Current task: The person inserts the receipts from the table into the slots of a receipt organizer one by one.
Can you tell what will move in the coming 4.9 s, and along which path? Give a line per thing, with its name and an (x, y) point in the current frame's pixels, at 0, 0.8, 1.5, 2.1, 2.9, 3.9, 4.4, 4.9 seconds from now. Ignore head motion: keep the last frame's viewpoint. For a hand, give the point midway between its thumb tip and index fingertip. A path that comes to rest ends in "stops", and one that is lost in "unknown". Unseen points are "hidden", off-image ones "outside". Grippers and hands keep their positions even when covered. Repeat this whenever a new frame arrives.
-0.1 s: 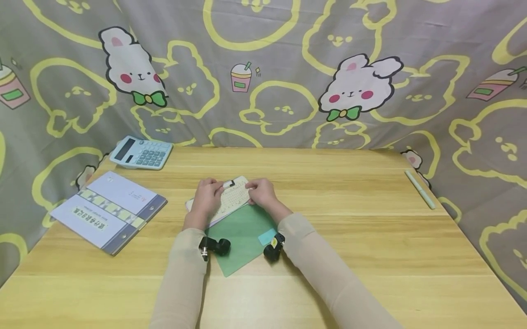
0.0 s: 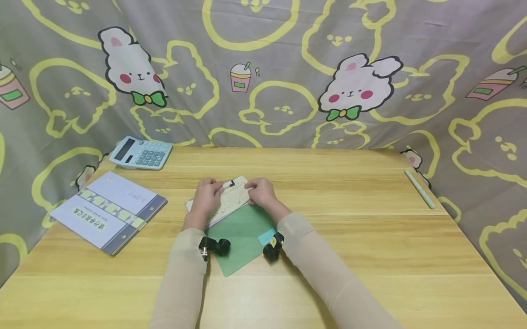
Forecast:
left hand: (222, 186) (222, 186) (215, 161) (246, 182) (238, 181) (216, 194) stops
right hand: (248, 192) (249, 191) (298, 159) (307, 177) (307, 182) (244, 197) (248, 196) (254, 204)

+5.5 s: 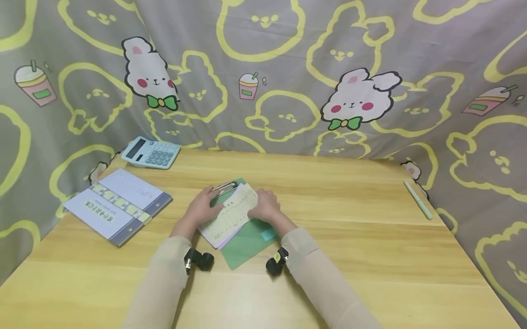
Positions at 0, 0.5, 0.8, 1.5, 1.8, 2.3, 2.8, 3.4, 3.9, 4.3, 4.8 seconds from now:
pale yellow receipt: (229, 214) (232, 214) (235, 212) (273, 197) (287, 190) (285, 170) (281, 167) stops
white receipt: hidden hidden hidden hidden (274, 211) (273, 208) (273, 208) (292, 204) (336, 186) (329, 185) (297, 184)
white receipt: hidden hidden hidden hidden hidden hidden hidden (259, 210) (272, 209) (270, 210) (272, 214)
left hand: (220, 197) (224, 201) (226, 215) unknown
right hand: (252, 206) (253, 208) (256, 210) (296, 200) (312, 196) (306, 176) (309, 172) (320, 201) (361, 178) (358, 176) (330, 179)

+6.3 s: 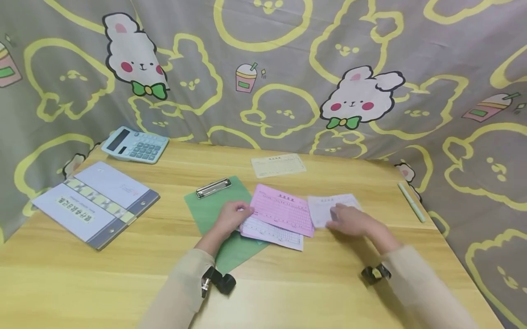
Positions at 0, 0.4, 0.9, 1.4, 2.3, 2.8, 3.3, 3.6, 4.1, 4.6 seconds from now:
white receipt: (334, 210) (342, 179) (338, 172) stops
pink receipt: (282, 209) (283, 213) (284, 214) (276, 206) (339, 192) stops
white receipt: (273, 233) (272, 237) (272, 237) (271, 230) (273, 215) (280, 206) (284, 199) (286, 195) stops
pink receipt: hidden hidden hidden hidden hidden (265, 220) (276, 224) (278, 226) (285, 233) (340, 240)
left hand: (253, 212) (253, 215) (254, 217) (252, 213) (242, 201) (247, 206) (252, 218) (254, 221) (259, 222) (258, 224)
right hand: (332, 215) (341, 187) (334, 180) unknown

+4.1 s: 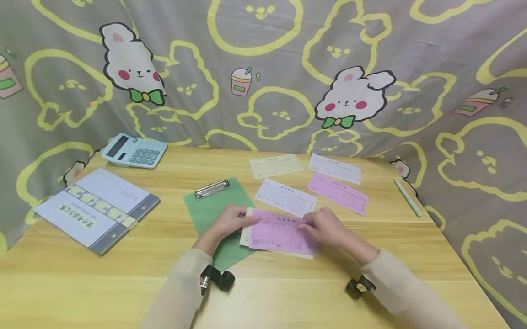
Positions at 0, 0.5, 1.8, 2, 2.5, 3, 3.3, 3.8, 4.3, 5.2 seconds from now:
pink receipt: (338, 193) (338, 193) (342, 188) (342, 188) (343, 189) (343, 189) (343, 189) (344, 190) (350, 190) (352, 191)
pink receipt: (283, 231) (337, 237) (369, 232) (369, 232) (371, 233) (371, 222) stops
pale yellow receipt: (273, 247) (278, 235) (313, 246) (313, 246) (313, 246) (314, 235) (308, 229) stops
left hand: (258, 221) (257, 224) (301, 218) (303, 215) (305, 233) (306, 250) (302, 235) (292, 212) (290, 209) (296, 212)
right hand: (301, 230) (355, 233) (348, 208) (350, 204) (361, 218) (363, 225) (364, 220) (348, 204) (354, 204) (357, 205)

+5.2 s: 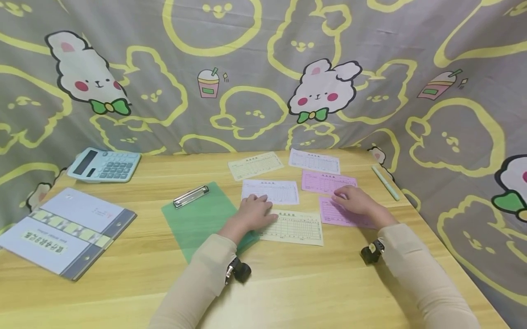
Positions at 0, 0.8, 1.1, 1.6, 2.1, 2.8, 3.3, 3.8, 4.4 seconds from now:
pale yellow receipt: (289, 228) (289, 228) (289, 228) (284, 217) stops
left hand: (275, 210) (278, 208) (279, 206) (286, 239) (289, 234) (289, 231) (196, 210) (170, 210) (169, 210)
right hand: (336, 196) (334, 196) (334, 194) (340, 218) (338, 217) (338, 216) (379, 198) (388, 198) (394, 189)

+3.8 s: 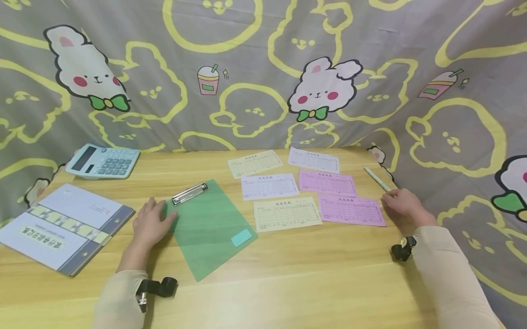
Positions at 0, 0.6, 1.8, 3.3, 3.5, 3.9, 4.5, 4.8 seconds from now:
left hand: (168, 207) (168, 208) (179, 215) (134, 178) (140, 183) (145, 183) (150, 187) (154, 186)
right hand: (387, 197) (394, 188) (262, 264) stops

